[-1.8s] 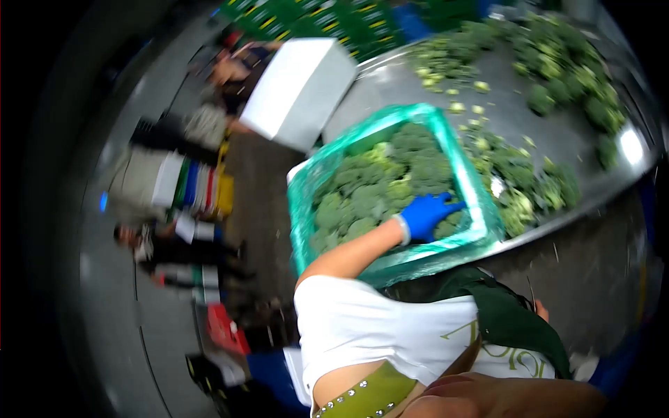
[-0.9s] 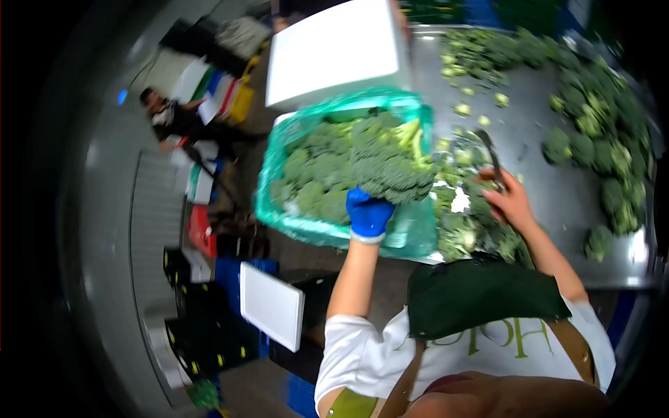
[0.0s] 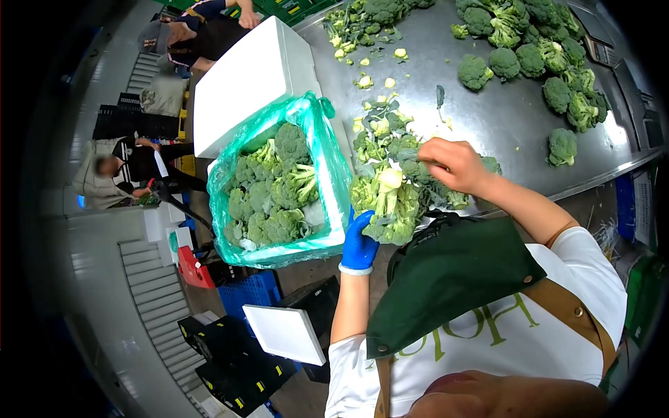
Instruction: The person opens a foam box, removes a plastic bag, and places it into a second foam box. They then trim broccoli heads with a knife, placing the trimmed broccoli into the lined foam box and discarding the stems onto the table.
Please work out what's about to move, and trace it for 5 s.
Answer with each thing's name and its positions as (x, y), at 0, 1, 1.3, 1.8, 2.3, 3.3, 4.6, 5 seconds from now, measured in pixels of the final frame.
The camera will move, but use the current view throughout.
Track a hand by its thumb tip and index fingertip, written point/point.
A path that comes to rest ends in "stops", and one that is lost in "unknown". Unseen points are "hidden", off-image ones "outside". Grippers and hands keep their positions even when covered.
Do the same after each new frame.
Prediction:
curved knife with wooden handle: (416, 158) (424, 180) (425, 179) (427, 163) (429, 145) (495, 139) (425, 214) (425, 218)
broccoli head: (387, 204) (371, 205) (381, 203) (385, 203) (392, 179) (460, 149) (389, 202) (394, 207)
left hand: (367, 217)/(365, 197) (376, 213)/(340, 183) (386, 208)/(353, 181) (387, 207)/(359, 184) (423, 218)/(344, 166) (475, 178)/(418, 116) (371, 222)/(345, 191) (379, 224)/(353, 192)
right hand: (426, 166)/(422, 156) (452, 161)/(442, 156) (454, 160)/(441, 154) (459, 145)/(449, 134) (424, 182)/(411, 157) (483, 146)/(469, 138) (453, 195)/(441, 190) (454, 199)/(447, 194)

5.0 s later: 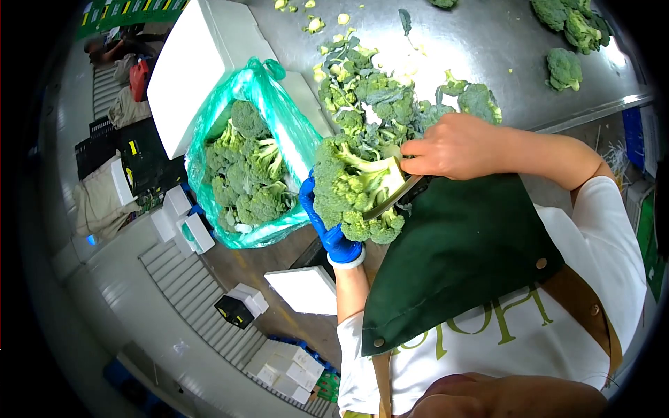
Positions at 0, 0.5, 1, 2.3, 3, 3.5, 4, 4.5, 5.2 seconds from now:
curved knife with wooden handle: (397, 195) (409, 178) hidden (543, 52) outside (388, 102) (369, 129) (396, 116) hidden
broccoli head: (359, 188) (368, 185) (356, 168) (514, 20) hidden hidden hidden hidden hidden
broccoli head: (262, 160) (262, 160) (262, 160) (262, 160) (264, 166) (243, 170) (340, 141) (358, 131) hidden
left hand: (341, 217)/(310, 178) (362, 212)/(325, 179) (341, 194)/(307, 165) (395, 122)/(381, 95) (270, 166)/(241, 164) (237, 196)/(214, 189) (326, 191)/(325, 195) (342, 175)/(302, 160) (337, 143)/(318, 120)
right hand: (430, 166)/(421, 161) (439, 161)/(425, 152) (427, 121)/(416, 113) (532, 25)/(533, 37) outside (384, 130)/(377, 123) (361, 138)/(346, 129) (386, 122)/(380, 119) unknown

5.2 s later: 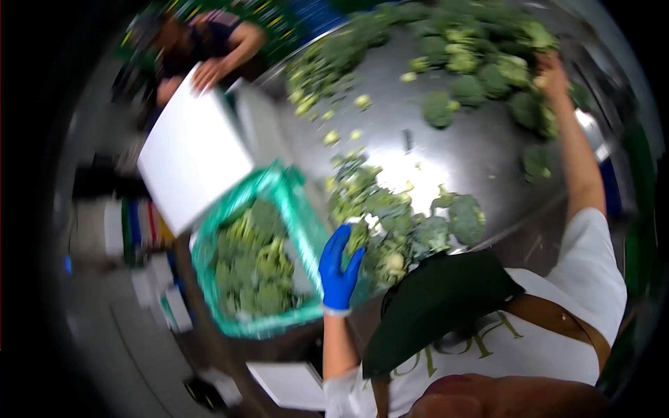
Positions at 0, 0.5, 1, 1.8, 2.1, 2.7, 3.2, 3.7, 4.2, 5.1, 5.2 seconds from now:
curved knife with wooden handle: (544, 71) (441, 163) (429, 197) (335, 270) (368, 279) (402, 230) (398, 256) (401, 243) (400, 238) (392, 222) (392, 211)
broccoli head: (267, 219) (267, 219) (265, 224) (338, 281) (365, 298) (363, 279) (363, 279) (361, 265) (348, 267) (368, 262) (374, 256)
left hand: (361, 251)/(348, 231) (269, 241)/(242, 222) (275, 241)/(249, 218) (300, 290)/(310, 269) (349, 289)/(353, 273) (363, 301)/(333, 261) (361, 298)/(331, 246) (368, 301)/(364, 272) (328, 271)/(316, 244) (337, 264)/(365, 255) (342, 265)/(374, 257)
right hand: (551, 52)/(538, 50) (428, 173)/(427, 168) (420, 211)/(419, 208) (358, 255)/(344, 247) (392, 266)/(388, 257) (400, 257)/(393, 238) (424, 236)/(409, 230) (425, 235)/(417, 227) (420, 232)/(408, 224) (392, 250)/(375, 228) (390, 236)/(378, 220)

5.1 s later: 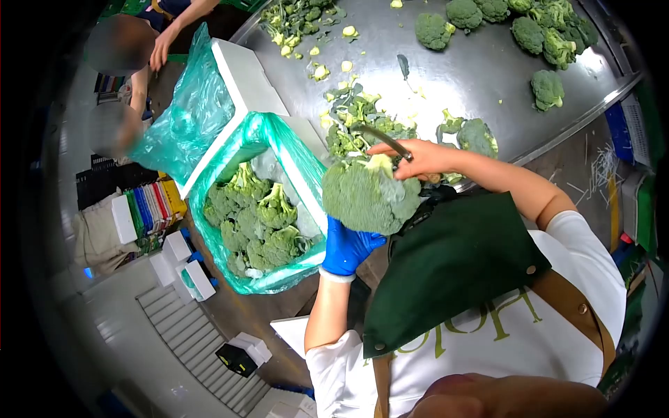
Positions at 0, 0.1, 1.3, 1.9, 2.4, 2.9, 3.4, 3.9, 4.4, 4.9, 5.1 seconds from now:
curved knife with wooden handle: (392, 144) (391, 134) (440, 167) (502, 113) (533, 84) outside (469, 104) (415, 139) (334, 163) (431, 112) (441, 105)
broccoli head: (370, 193) (376, 187) (381, 181) (425, 147) (501, 73) outside hidden hidden hidden hidden hidden
broccoli head: (245, 186) (245, 186) (245, 186) (245, 186) (244, 186) (243, 186) (243, 185) (220, 199) (300, 186) (386, 163) (415, 153)
left hand: (334, 199)/(366, 186) (339, 199)/(376, 187) (349, 211)/(358, 186) (409, 166)/(393, 128) (459, 116)/(443, 92) (379, 150)/(379, 139) (249, 184)/(222, 185) (224, 208)/(205, 214) (299, 207)/(277, 196) (415, 208)/(337, 152) (436, 202)/(364, 150)
right hand: (395, 177)/(373, 153) (391, 162)/(377, 146) (467, 168)/(455, 157) (523, 163)/(518, 155) (523, 87)/(519, 98) outside (461, 120)/(455, 115) (417, 156)/(413, 152) (334, 204)/(313, 158) (425, 149)/(405, 125) (438, 136)/(417, 119)

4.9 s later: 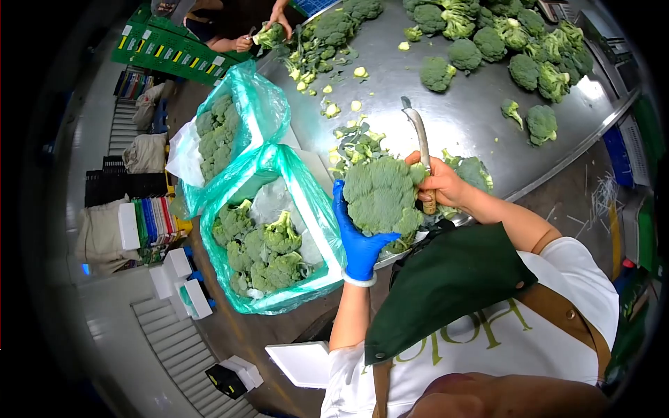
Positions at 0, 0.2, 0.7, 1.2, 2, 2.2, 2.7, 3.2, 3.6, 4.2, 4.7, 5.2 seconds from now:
curved knife with wooden handle: (423, 152) (434, 145) (447, 210) (448, 188) (487, 159) (521, 159) (529, 176) (429, 168) (401, 214) (371, 202) (394, 233) (420, 222)
broccoli head: (383, 196) (409, 188) (417, 185) (402, 176) (449, 152) (496, 132) (506, 167) stops
broccoli head: (233, 223) (233, 223) (233, 223) (233, 223) (233, 223) (233, 223) (233, 223) (233, 223) (233, 223) (229, 237) (367, 210) (378, 201)
left hand: (404, 234)/(340, 184) (423, 230)/(363, 184) (435, 220)/(383, 167) (392, 209)/(370, 182) (419, 173)/(411, 147) (364, 174)/(363, 161) (358, 218)/(357, 203) (285, 246)/(282, 235) (239, 227)/(214, 224) (224, 244)/(194, 240) (339, 269)/(270, 227) (380, 242)/(337, 202)
right hand: (417, 185)/(401, 163) (430, 174)/(413, 158) (435, 174)/(425, 183) (443, 158)/(437, 170) (474, 166)/(471, 158) (512, 156)/(513, 158) (518, 185)/(524, 187) (438, 185)/(426, 155) (405, 215)/(401, 207) (369, 220)/(363, 210) (371, 204)/(356, 201) (404, 198)/(401, 206)

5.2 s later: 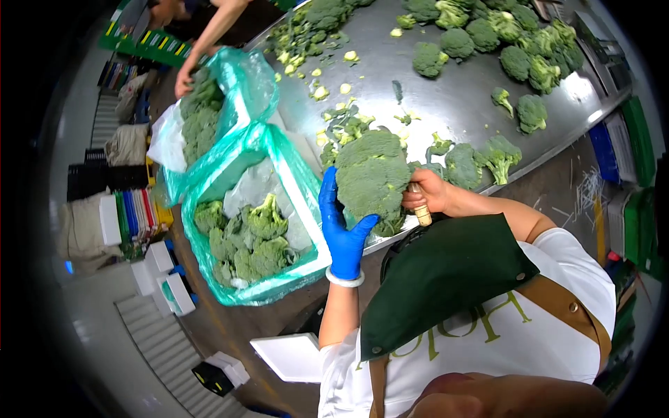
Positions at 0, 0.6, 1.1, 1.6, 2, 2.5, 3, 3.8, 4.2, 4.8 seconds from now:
curved knife with wooden handle: (417, 199) (538, 45) (467, 83) (404, 147) (346, 197) (358, 168) (377, 175) (424, 158) (451, 196) (487, 114)
broccoli head: (372, 178) (524, 20) hidden hidden hidden hidden hidden hidden hidden hidden
broccoli head: (271, 256) (271, 256) (268, 254) (265, 251) (283, 243) (355, 221) (346, 216) (375, 179) (415, 162) (450, 105)
left hand: (380, 215)/(333, 174) (373, 201)/(361, 176) (262, 231)/(256, 223) (271, 259)/(244, 250) (269, 267)/(266, 257) (331, 240)/(338, 228) (369, 231)/(337, 225) (389, 210)/(411, 206) (434, 191)/(391, 146) (453, 160)/(422, 119)
right hand: (399, 174)/(397, 183) (533, 27)/(529, 29) (454, 91)/(450, 86) (394, 160)/(391, 156) (362, 190)/(339, 185) (392, 175)/(378, 166) (381, 203)/(375, 191) (420, 177)/(402, 155) (428, 152)/(410, 162) (475, 108)/(472, 114)

